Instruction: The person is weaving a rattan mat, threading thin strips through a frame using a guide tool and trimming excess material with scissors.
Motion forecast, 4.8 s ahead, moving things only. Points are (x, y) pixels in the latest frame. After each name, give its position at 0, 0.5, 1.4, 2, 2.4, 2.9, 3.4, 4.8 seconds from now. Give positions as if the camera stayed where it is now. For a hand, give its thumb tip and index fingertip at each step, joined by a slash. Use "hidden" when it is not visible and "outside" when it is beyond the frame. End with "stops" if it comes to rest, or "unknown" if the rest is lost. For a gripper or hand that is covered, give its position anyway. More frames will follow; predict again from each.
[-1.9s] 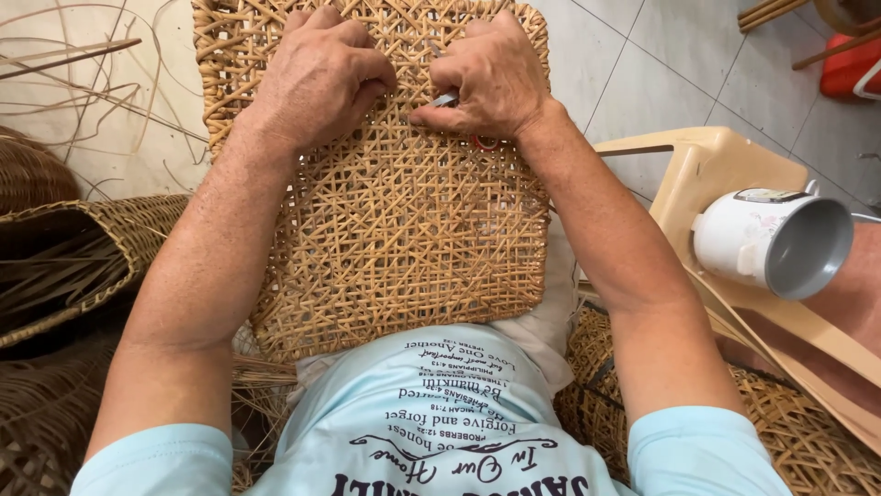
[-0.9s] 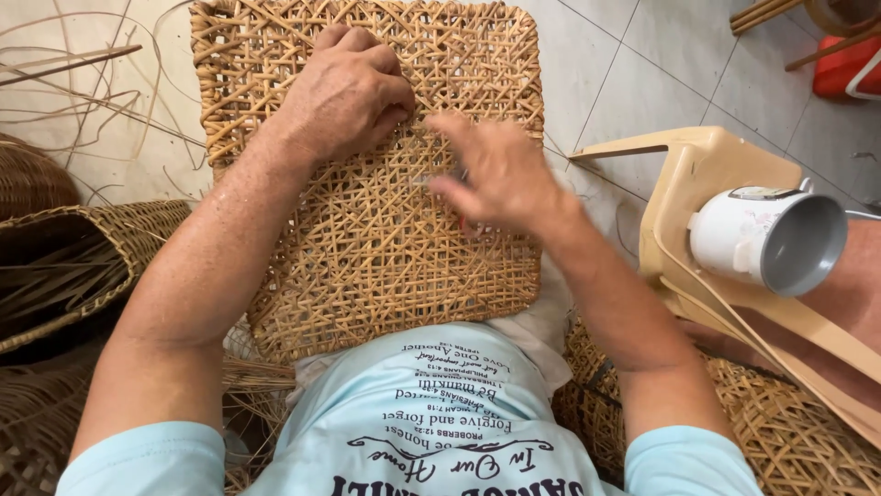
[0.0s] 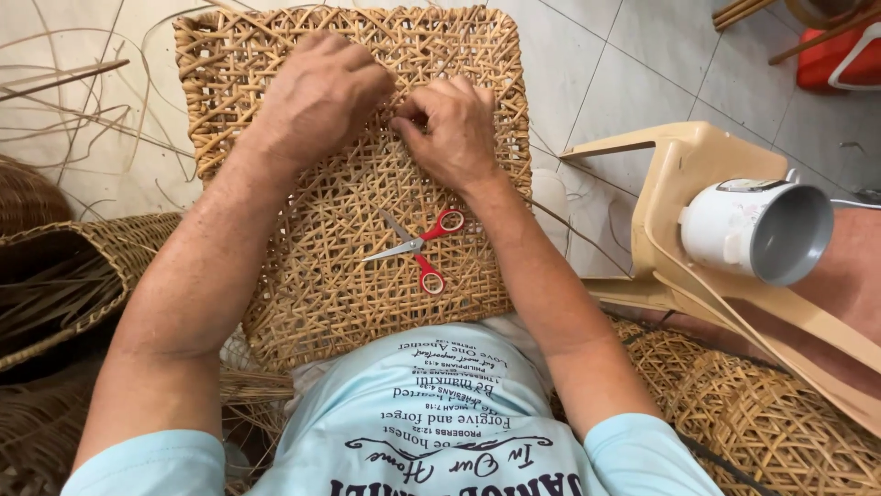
long thin rattan strip: (392, 110) (382, 99) (409, 118) (406, 124) (394, 98) (402, 104) (407, 115) (420, 117)
left hand: (376, 87)/(377, 85) (367, 87)/(363, 84) (408, 107)/(399, 107) (403, 109)/(391, 103) (377, 79)/(375, 78) (386, 101)/(389, 94) (401, 105)/(390, 102) (416, 114)/(409, 108)
right hand: (396, 118)/(411, 125) (402, 106)/(405, 117) (409, 116)/(421, 127) (408, 123)/(423, 125) (400, 115)/(412, 122) (409, 116)/(415, 119) (411, 119)/(419, 126) (427, 124)/(432, 132)

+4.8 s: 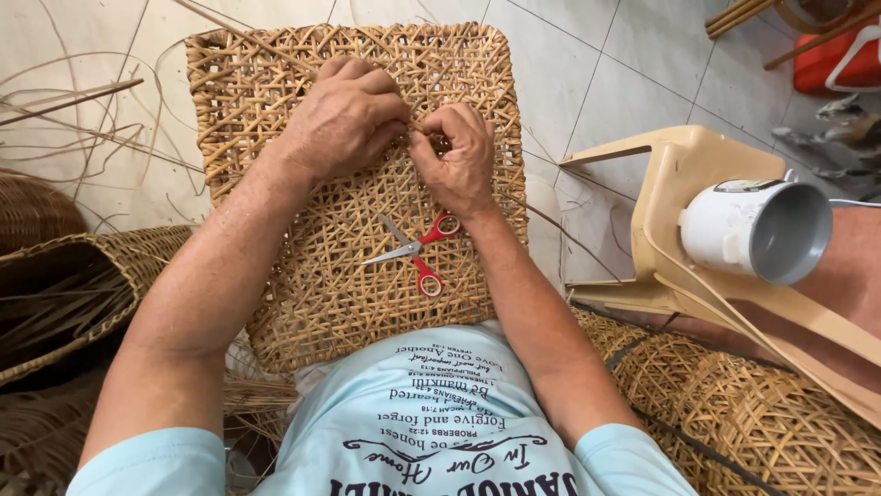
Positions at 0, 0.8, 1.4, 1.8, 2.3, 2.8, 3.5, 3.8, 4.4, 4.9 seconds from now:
long thin rattan strip: (410, 128) (419, 141) (427, 165) (435, 159) (464, 193) (476, 177) (410, 141) (392, 130) stops
left hand: (406, 125)/(400, 119) (405, 152)/(405, 139) (417, 144)/(415, 142) (415, 155)/(411, 145) (440, 174)/(438, 160) (429, 149)/(423, 144) (331, 82)/(328, 73) (326, 86)/(323, 84) (344, 101)/(341, 93) (344, 102)/(337, 95)
right hand: (417, 134)/(423, 141) (431, 158)/(435, 165) (445, 167)/(438, 183) (455, 176)/(445, 186) (497, 199)/(488, 211) (509, 174)/(524, 171) (441, 140)/(436, 140) (408, 123)/(417, 131) (418, 130)/(424, 136) (414, 122)/(414, 129)

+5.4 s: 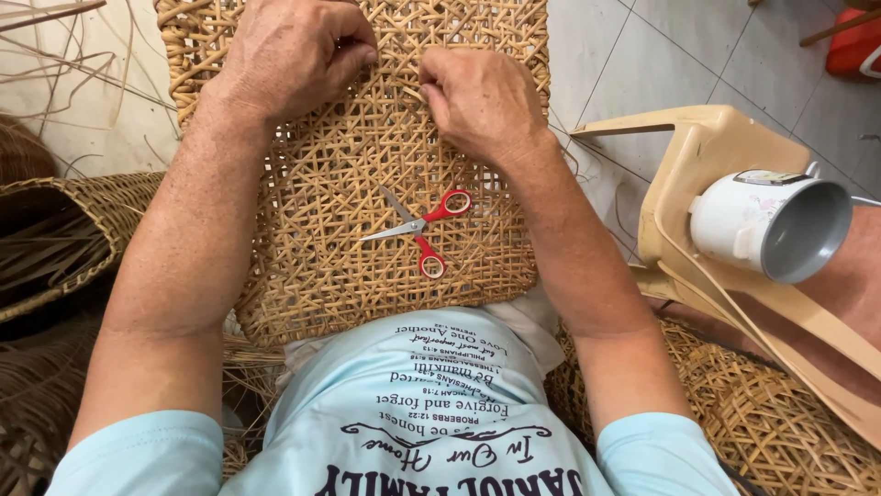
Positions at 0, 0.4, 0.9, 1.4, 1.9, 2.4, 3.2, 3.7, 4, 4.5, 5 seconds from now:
long thin rattan strip: (416, 94) (430, 93) (476, 120) (457, 113) (432, 84) (408, 44) (408, 61) (418, 73) (423, 86) (577, 39) (580, 37)
left hand: (368, 54)/(366, 47) (366, 54)/(364, 47) (375, 83)/(370, 50) (369, 99)/(363, 51) (389, 55)/(396, 39) (373, 22)/(400, 14) (402, 65)/(394, 50) (367, 39)/(362, 20) (359, 44)/(355, 26) (358, 52)/(359, 32) (355, 52)/(360, 35)
right hand: (437, 78)/(441, 91) (461, 78)/(463, 82) (526, 53)/(527, 60) (488, 87)/(492, 90) (452, 68)/(451, 69) (420, 57)/(430, 70) (394, 59)/(431, 69) (437, 68)/(442, 80) (437, 57)/(461, 79) (443, 51)/(450, 55) (425, 50)/(442, 54)

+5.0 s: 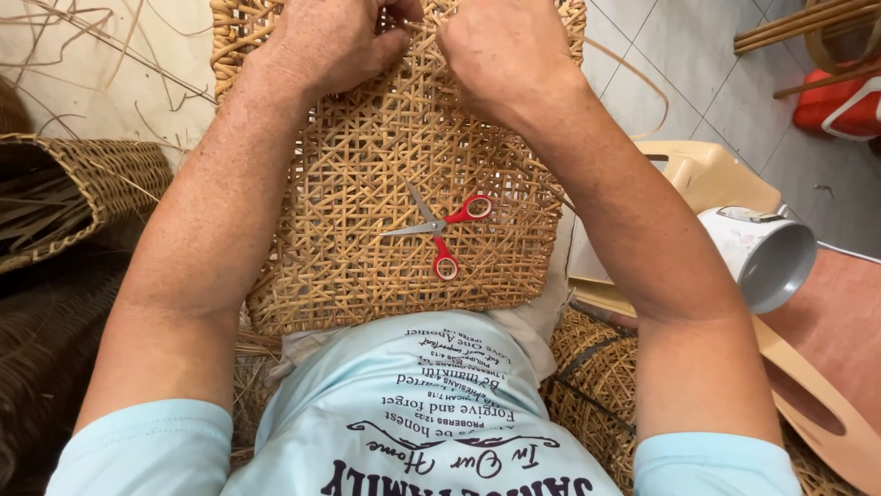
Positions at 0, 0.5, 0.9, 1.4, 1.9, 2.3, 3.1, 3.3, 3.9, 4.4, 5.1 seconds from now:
long thin rattan strip: (619, 61) (454, 86) (452, 86) (452, 85) (446, 84) (478, 103) (444, 49) (448, 49) (457, 77) (524, 150) (544, 122)
left hand: (396, 43)/(404, 27) (391, 47)/(401, 32) (398, 64)/(407, 49) (406, 78)/(411, 66) (416, 76)/(421, 77) (424, 24)/(435, 12) (408, 52)/(426, 39) (416, 54)/(433, 39) (432, 69)/(433, 66) (439, 75)/(433, 71) (451, 74)/(443, 74)
right hand: (466, 52)/(482, 58) (467, 67)/(480, 85) (469, 73)/(479, 84) (472, 75)/(481, 85) (465, 75)/(473, 86) (498, 59)/(502, 72) (454, 47)/(451, 43) (457, 45)/(453, 41) (477, 86)/(471, 86) (511, 119)/(472, 101) (478, 79)/(483, 108)

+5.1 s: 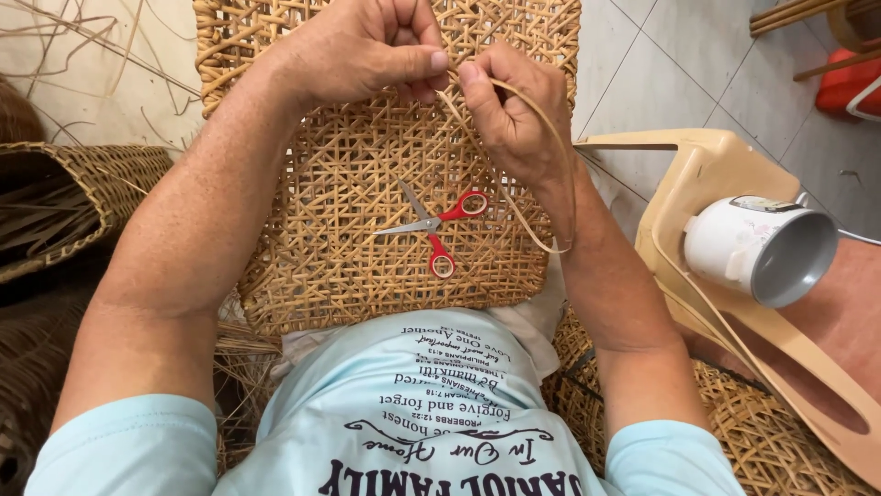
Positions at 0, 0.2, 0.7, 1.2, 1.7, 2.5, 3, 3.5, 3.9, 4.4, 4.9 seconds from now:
long thin rattan strip: (540, 113) (544, 108) (534, 116) (553, 101) (560, 95) (538, 49) (629, 97) (499, 132) (482, 154) (476, 156) (469, 165)
left hand: (442, 65)/(434, 66) (431, 42)/(431, 42) (432, 70)/(448, 36) (450, 55)/(455, 42) (404, 16)/outside (391, 30)/outside (387, 51)/(389, 10) (398, 113)/(394, 72) (396, 105)/(392, 81) stops
right hand: (469, 70)/(476, 100) (473, 65)/(485, 95) (470, 66)/(479, 87) (460, 53)/(466, 43) (464, 43)/(457, 46) (431, 22)/outside (469, 6)/(468, 27) (461, 70)/(454, 53) (461, 88)/(462, 81) (461, 92)/(460, 85) (454, 94)/(450, 95)

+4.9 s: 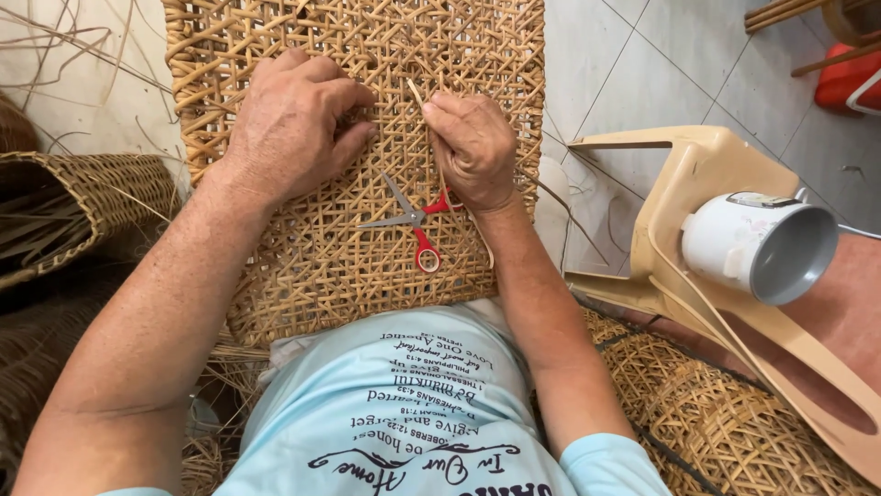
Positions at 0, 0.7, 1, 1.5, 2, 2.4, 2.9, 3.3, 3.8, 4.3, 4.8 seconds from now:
long thin rattan strip: (447, 186) (427, 106) (422, 106) (433, 110) (446, 164) (446, 165) (440, 168) (433, 163) (428, 120) (481, 164) (545, 115)
left hand: (369, 127)/(362, 100) (371, 126)/(364, 101) (371, 128)/(364, 103) (380, 133)/(371, 113) (381, 133)/(369, 113) (381, 137)/(372, 118) (396, 159)/(420, 118) (401, 167)/(410, 141) (405, 168)/(403, 160) (400, 161)/(401, 164) (394, 161)/(401, 165)
right hand: (428, 111)/(423, 113) (430, 103)/(426, 112) (419, 114)/(413, 126) (426, 119)/(421, 125) (436, 112)/(432, 119) (435, 114)/(431, 120) (432, 114)/(429, 120) (428, 122)/(420, 128) (423, 126)/(418, 132) (439, 108)/(438, 118) (443, 85)/(450, 87)

